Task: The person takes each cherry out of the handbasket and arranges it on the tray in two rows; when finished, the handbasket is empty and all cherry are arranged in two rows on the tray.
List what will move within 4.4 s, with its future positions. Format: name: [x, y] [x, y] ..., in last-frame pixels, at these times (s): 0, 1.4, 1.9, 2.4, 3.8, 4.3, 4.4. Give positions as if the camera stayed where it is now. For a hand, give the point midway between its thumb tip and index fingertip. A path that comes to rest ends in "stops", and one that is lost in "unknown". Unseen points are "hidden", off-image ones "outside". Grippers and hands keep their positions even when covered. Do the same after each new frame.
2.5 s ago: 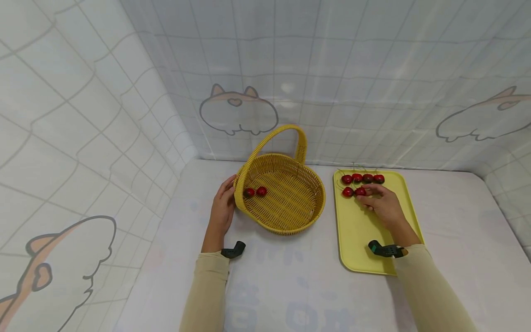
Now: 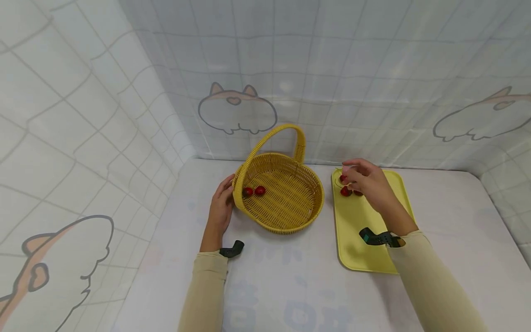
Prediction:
right hand: [336, 167] [251, 176] [246, 185] [245, 189] [245, 193] [249, 191] [250, 190]

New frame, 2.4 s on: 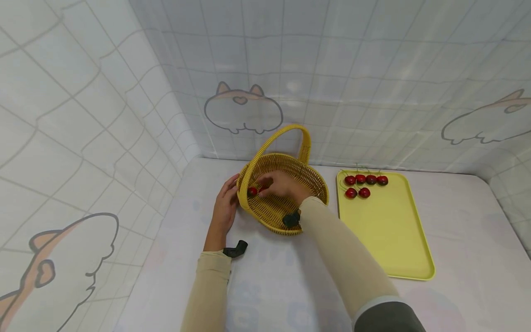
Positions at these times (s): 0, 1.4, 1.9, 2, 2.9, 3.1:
red cherry: hidden [263, 191] [267, 185] [268, 185] [290, 175] [297, 176]
right hand: [250, 189] [249, 193] [254, 191] [254, 190] [275, 179] [285, 179]

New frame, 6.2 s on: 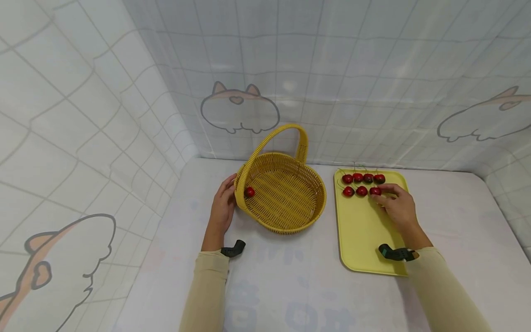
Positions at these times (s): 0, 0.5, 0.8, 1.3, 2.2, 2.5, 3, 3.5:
right hand: [370, 191] [369, 192] [368, 191] [368, 191] [372, 189] [367, 187] [336, 180] [291, 176]

